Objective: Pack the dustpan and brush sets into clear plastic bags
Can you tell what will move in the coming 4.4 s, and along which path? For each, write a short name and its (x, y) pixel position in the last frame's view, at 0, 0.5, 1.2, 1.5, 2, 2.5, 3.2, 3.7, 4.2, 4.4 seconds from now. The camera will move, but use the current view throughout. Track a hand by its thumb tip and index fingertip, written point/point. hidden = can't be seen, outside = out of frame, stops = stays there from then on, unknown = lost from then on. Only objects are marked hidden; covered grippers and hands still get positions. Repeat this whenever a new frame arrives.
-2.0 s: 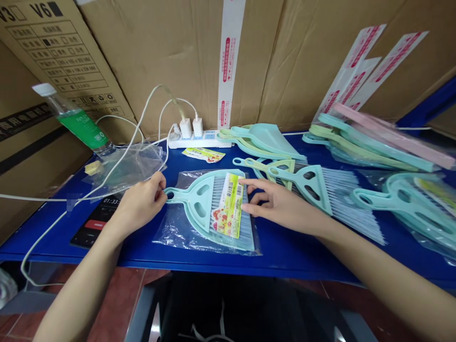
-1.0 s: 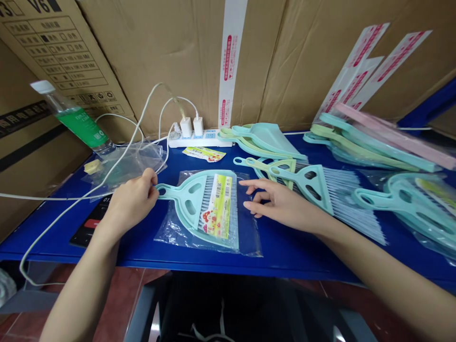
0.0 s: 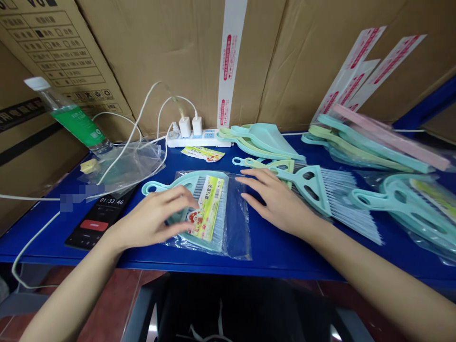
mint dustpan and brush set in clear bag: (199, 207) (201, 204) (210, 197) (208, 195) (212, 195) (217, 195) (220, 194) (223, 196) stops
left hand: (192, 222)/(195, 213) (193, 240)/(202, 248) (178, 209)/(185, 226) (178, 206)/(190, 212) (186, 220)/(203, 212) (190, 216)/(202, 206) (194, 215)/(201, 220) (195, 220)/(195, 229) (194, 223)/(191, 233) (193, 223)/(189, 234)
right hand: (244, 192)/(230, 183) (243, 196)/(235, 192) (251, 195)/(239, 189) (246, 195)/(234, 186) (250, 210)/(230, 199) (251, 222)/(230, 204) (258, 221)/(231, 219) (264, 222)/(242, 231) (254, 224)/(246, 233) (253, 221)/(246, 232)

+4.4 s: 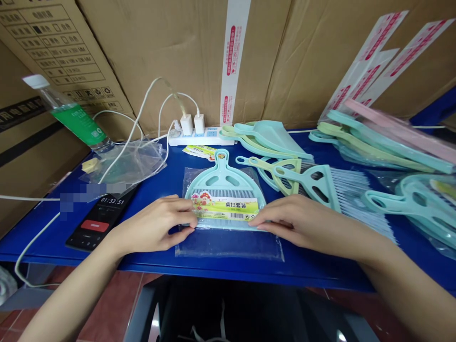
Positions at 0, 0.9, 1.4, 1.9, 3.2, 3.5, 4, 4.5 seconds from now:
left hand: (194, 225)/(190, 236) (191, 265)/(193, 253) (199, 246)/(196, 255) (195, 219)/(198, 229) (194, 214)/(200, 225) (201, 229)/(202, 230) (201, 217)/(201, 225) (201, 209)/(203, 212)
right hand: (257, 224)/(249, 235) (255, 224)/(234, 220) (256, 224)/(232, 224) (253, 232)/(241, 226) (258, 232)/(258, 233) (258, 226)/(260, 237) (254, 219)/(268, 236) (254, 213)/(268, 222)

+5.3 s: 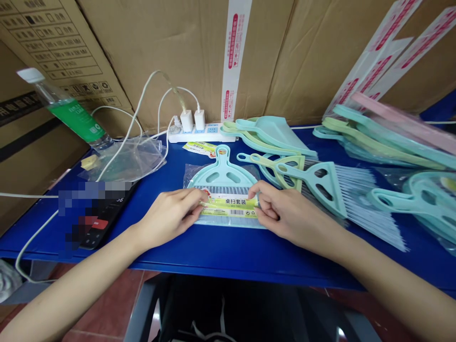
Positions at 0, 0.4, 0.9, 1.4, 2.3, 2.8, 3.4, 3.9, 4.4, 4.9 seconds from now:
left hand: (200, 204)/(205, 206) (197, 206)/(220, 206) (196, 209)/(225, 205) (199, 209)/(227, 206) (200, 209)/(223, 207) (194, 205)/(215, 207) (182, 199)/(202, 207) (178, 194)/(190, 208) (198, 202)/(188, 210) (200, 199)/(184, 211)
right hand: (259, 207)/(250, 205) (258, 208)/(233, 200) (259, 212)/(226, 210) (254, 212)/(226, 209) (256, 208)/(236, 212) (256, 207)/(236, 213) (262, 205)/(250, 215) (267, 203)/(262, 216) (252, 202)/(270, 214) (250, 205)/(267, 214)

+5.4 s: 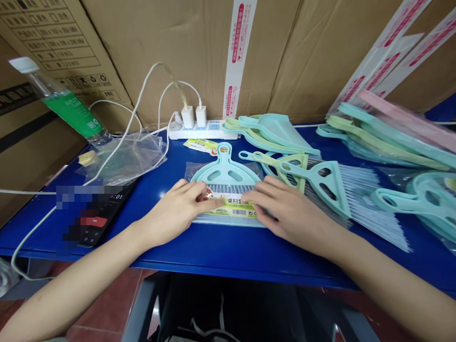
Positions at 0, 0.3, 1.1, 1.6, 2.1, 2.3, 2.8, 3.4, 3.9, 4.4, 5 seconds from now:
left hand: (198, 200)/(222, 202) (200, 201)/(225, 203) (196, 199)/(208, 207) (189, 196)/(197, 206) (189, 199)/(190, 206) (196, 200)/(189, 206) (186, 196)/(184, 207) (199, 198)/(192, 205) (201, 198)/(195, 201) (197, 205)/(216, 206) (199, 203)/(215, 206)
right hand: (257, 203)/(241, 207) (255, 206)/(227, 207) (258, 204)/(245, 214) (266, 197)/(265, 212) (269, 197)/(268, 213) (263, 201)/(265, 211) (261, 201)/(266, 210) (259, 197)/(263, 211) (259, 201)/(260, 212) (247, 212)/(241, 216) (228, 206)/(224, 214)

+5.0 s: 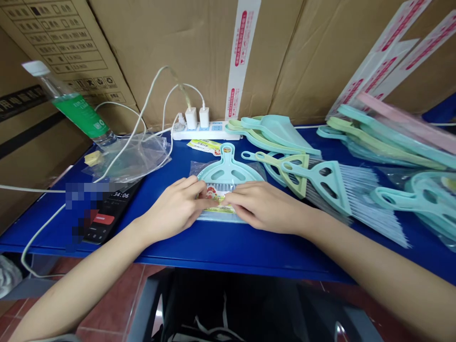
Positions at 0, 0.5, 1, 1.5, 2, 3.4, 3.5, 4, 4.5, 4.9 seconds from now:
left hand: (205, 201)/(220, 204) (199, 199)/(215, 205) (191, 195)/(204, 205) (186, 195)/(195, 206) (188, 195)/(190, 207) (205, 206)/(216, 208) (204, 205)/(214, 208) (196, 198)/(208, 205) (189, 197)/(193, 207) (195, 199)/(190, 205)
right hand: (234, 204)/(229, 212) (235, 202)/(226, 210) (234, 202)/(228, 211) (235, 202)/(232, 213) (245, 200)/(251, 213) (241, 204)/(226, 210) (241, 204)/(226, 210) (252, 203)/(235, 213) (279, 200)/(277, 214) (268, 203)/(274, 208)

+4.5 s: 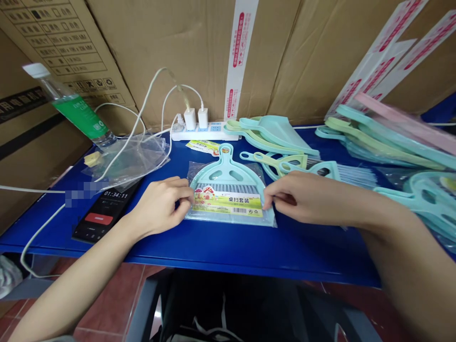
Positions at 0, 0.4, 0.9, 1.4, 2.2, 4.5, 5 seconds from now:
mint dustpan and brush set in clear bag: (229, 191) (228, 190) (229, 191) (229, 191) (238, 203) hidden outside
left hand: (186, 197)/(190, 208) (192, 199)/(188, 205) (190, 200)/(184, 202) (193, 191)/(183, 203) (195, 200)/(205, 189) (200, 203)/(208, 207) (202, 205)/(207, 208)
right hand: (276, 200)/(273, 214) (265, 203)/(271, 208) (268, 205)/(272, 207) (260, 190)/(278, 200) (283, 242)/(283, 199) unknown

